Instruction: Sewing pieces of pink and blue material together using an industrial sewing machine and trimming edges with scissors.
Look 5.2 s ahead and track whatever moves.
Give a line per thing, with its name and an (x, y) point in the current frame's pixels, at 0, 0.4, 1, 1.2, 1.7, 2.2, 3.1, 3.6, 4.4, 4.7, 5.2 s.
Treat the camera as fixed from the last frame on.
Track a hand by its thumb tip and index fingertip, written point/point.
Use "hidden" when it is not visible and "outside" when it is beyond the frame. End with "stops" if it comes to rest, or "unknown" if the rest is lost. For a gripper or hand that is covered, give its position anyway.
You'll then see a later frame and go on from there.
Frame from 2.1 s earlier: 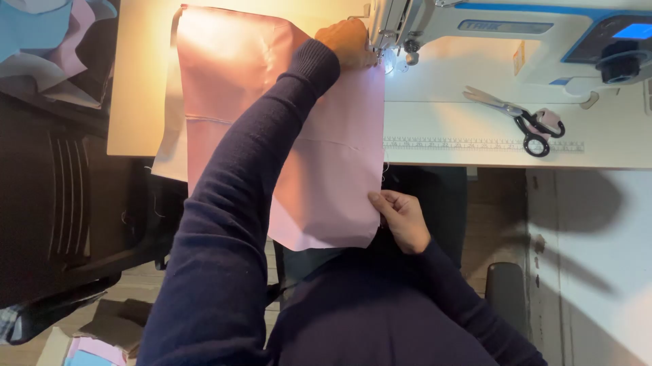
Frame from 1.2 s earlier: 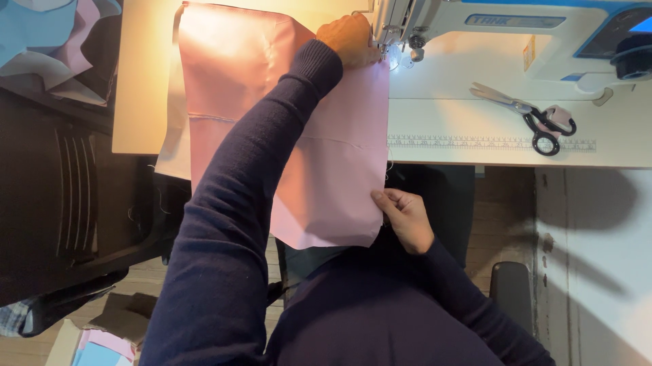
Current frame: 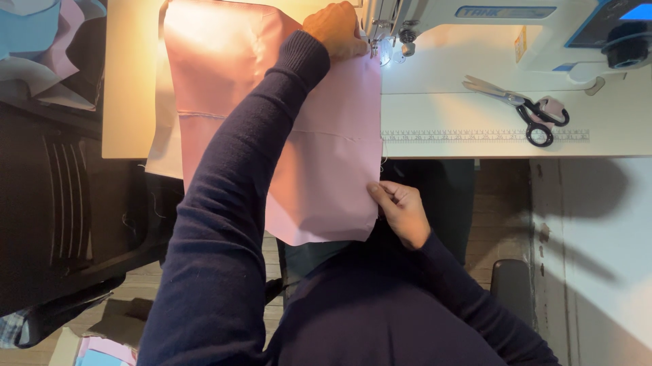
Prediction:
pink fabric panel with white backing: (275, 124) (275, 123) (281, 122) (264, 132) (279, 136) (280, 143) (284, 126) (277, 128) (284, 126) stops
left hand: (365, 50)/(352, 41) (365, 47)/(352, 40) (358, 71)/(346, 69) (459, 133)/(469, 99) (581, 174)/(565, 106) (569, 175)/(547, 116) (369, 104)/(381, 72) (365, 104)/(374, 77) (380, 62)/(379, 49) (376, 63)/(364, 47) (379, 57)/(377, 37)
right hand: (371, 187)/(363, 196) (373, 185)/(365, 190) (376, 187)/(368, 196) (368, 198)/(363, 208) (380, 207)/(378, 196) (384, 216)/(380, 205) (378, 190)/(372, 196) (372, 193)/(364, 199) (373, 195)/(360, 199) (375, 194)/(364, 198) (380, 192)/(368, 196)

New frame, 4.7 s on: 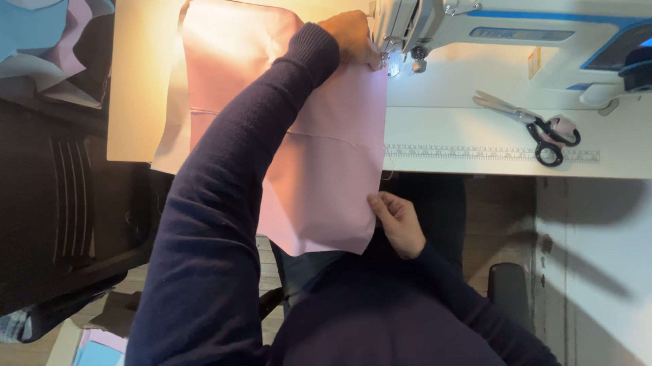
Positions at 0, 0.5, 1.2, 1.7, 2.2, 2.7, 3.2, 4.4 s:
left hand: (374, 67)/(362, 51) (377, 61)/(376, 41) (371, 56)/(360, 40) (371, 56)/(360, 40) (361, 122)/(374, 104) (362, 155)/(378, 118) (368, 155)/(380, 123) (347, 262)/(368, 196)

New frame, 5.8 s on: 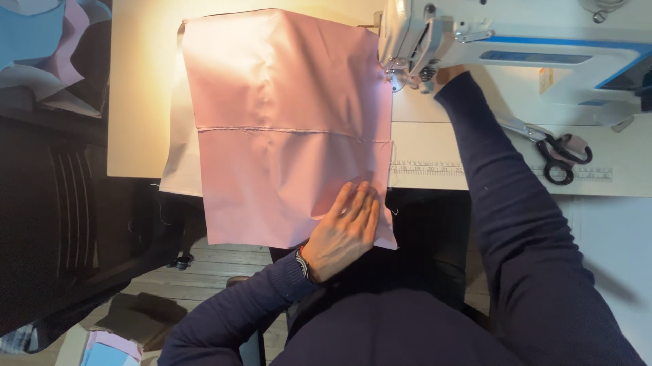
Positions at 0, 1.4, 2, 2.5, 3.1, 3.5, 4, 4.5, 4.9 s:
pink fabric panel with white backing: (290, 131) (287, 127) (286, 118) (291, 109) (294, 94) (294, 88) (295, 73) (295, 60) (293, 52)
left hand: (365, 224)/(370, 195) (367, 214)/(373, 187) (365, 209)/(371, 185) (370, 195)/(372, 170) (373, 182)/(373, 157) (374, 178)/(378, 151) (376, 165)/(383, 135) (376, 153)/(382, 125) (367, 170)/(386, 117)
right hand: (410, 61)/(416, 49) (422, 107)/(428, 91) (404, 36)/(409, 21) (405, 46)/(411, 28) (421, 101)/(427, 83) (434, 119)/(441, 101) (441, 125)/(447, 106) stops

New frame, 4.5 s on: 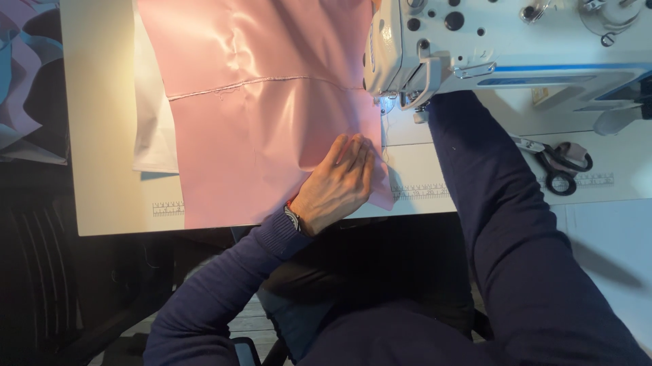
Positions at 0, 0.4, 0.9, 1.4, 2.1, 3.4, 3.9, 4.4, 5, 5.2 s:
pink fabric panel with white backing: (270, 83) (267, 75) (262, 77) (265, 93) (263, 95) (263, 86) (263, 78) (258, 63) (253, 48) (253, 44)
left hand: (361, 175)/(365, 146) (353, 193)/(367, 139) (371, 198)/(374, 142) (364, 188)/(370, 151) (366, 215)/(372, 158) (384, 232)/(376, 163) (386, 223)/(378, 157) (378, 199)/(374, 142) (373, 175)/(370, 120) (374, 168)/(369, 113)
right hand: (426, 131)/(430, 111) (426, 132)/(429, 113) (401, 86)/(403, 64) (384, 180)/(383, 157) (389, 187)/(384, 168) (413, 120)/(414, 111) (418, 132)/(419, 123) (421, 132)/(423, 124) (426, 135)/(429, 128) (428, 136)/(432, 129)

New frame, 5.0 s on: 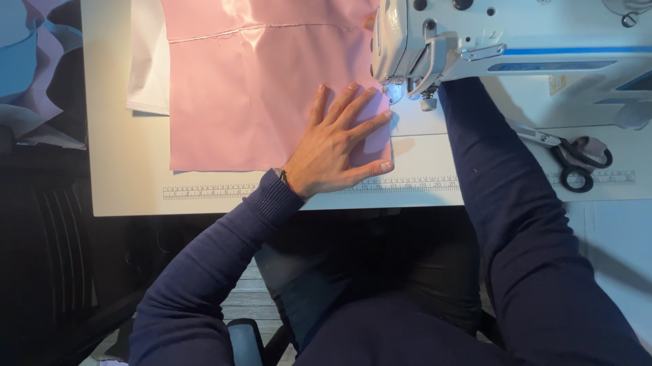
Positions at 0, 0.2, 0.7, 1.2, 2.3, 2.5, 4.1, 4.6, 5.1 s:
pink fabric panel with white backing: (271, 43) (271, 38) (266, 35) (269, 30) (272, 26) (272, 26) (276, 29) (283, 23) (278, 39)
left hand: (390, 170)/(387, 115) (391, 164)/(386, 108) (384, 149)/(378, 106) (386, 155)/(380, 101) (390, 173)/(381, 102) (389, 176)/(380, 109) (392, 181)/(376, 119) (392, 176)/(383, 112) (390, 183)/(379, 123)
right hand: (443, 132)/(445, 125) (445, 133)/(449, 126) (438, 88)/(444, 80) (598, 151)/(610, 136) (609, 162)/(600, 141) (612, 158)/(600, 141) (596, 158)/(606, 137) unknown

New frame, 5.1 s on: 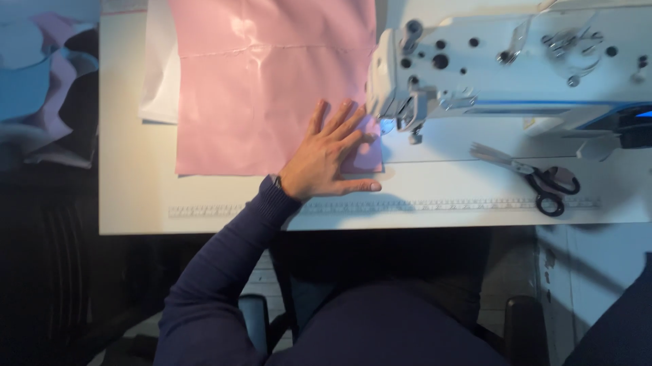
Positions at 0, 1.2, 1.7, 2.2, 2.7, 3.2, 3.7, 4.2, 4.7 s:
pink fabric panel with white backing: (275, 53) (273, 69) (239, 87) (196, 139) (185, 143) (185, 139) (186, 137) (187, 136) (174, 147)
black-handled scissors: (531, 172) (531, 172) (531, 172) (531, 172) (500, 190) (413, 237) (340, 212) (344, 207) (384, 236)
left hand: (377, 191)/(369, 134) (371, 150)/(374, 118) (343, 165)/(344, 132) (314, 197)/(304, 166) (304, 193)/(287, 163) (290, 181)/(286, 172) (288, 180)/(287, 170) (295, 179)/(289, 167) (278, 207)/(271, 192)

